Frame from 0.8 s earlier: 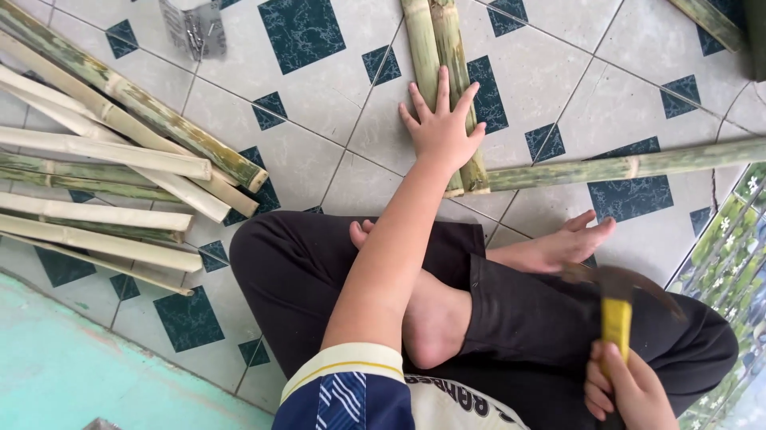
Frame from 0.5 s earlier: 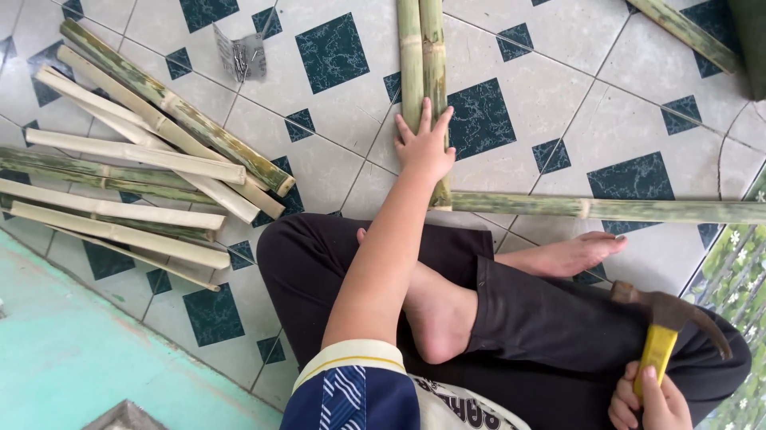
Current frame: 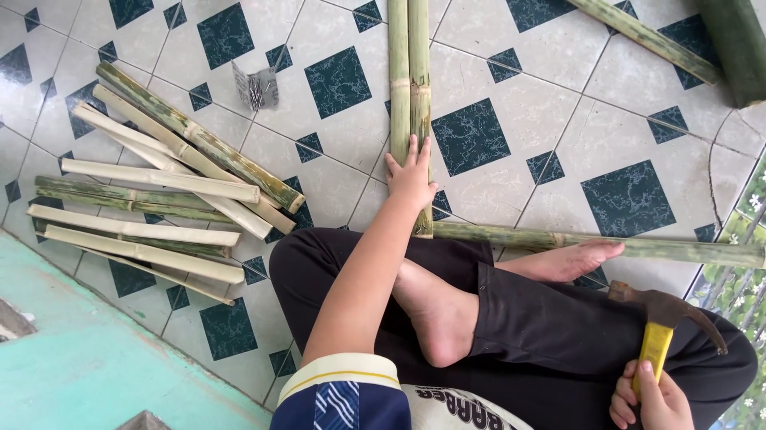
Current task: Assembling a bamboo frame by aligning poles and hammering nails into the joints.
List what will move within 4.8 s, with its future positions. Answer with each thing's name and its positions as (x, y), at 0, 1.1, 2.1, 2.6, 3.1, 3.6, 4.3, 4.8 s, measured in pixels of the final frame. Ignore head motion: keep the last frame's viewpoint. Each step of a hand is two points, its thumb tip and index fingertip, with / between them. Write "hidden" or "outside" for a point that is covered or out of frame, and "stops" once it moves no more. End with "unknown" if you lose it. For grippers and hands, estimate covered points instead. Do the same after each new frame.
claw hammer with yellow handle: (657, 336) (657, 316) (618, 279) (590, 193) (567, 125) (549, 69) stops
L-shaped green bamboo frame: (419, 191) (421, 187) (424, 182) (422, 171) (418, 145) (394, 157) (379, 115) (368, 103)
pale split bamboo slat: (144, 253) (144, 253) (144, 253) (144, 253) (144, 253) (144, 253) (132, 254) (132, 199)
left hand: (435, 182)/(425, 137) (441, 138)/(398, 136) (442, 134)/(400, 100) (435, 127)/(393, 94) (431, 130)/(393, 97) (306, 139)/(297, 127) (214, 277)/(211, 269) (218, 277)/(218, 272)
right hand: (643, 359)/(625, 374) (645, 347)/(626, 367) (650, 305)/(677, 315) unknown

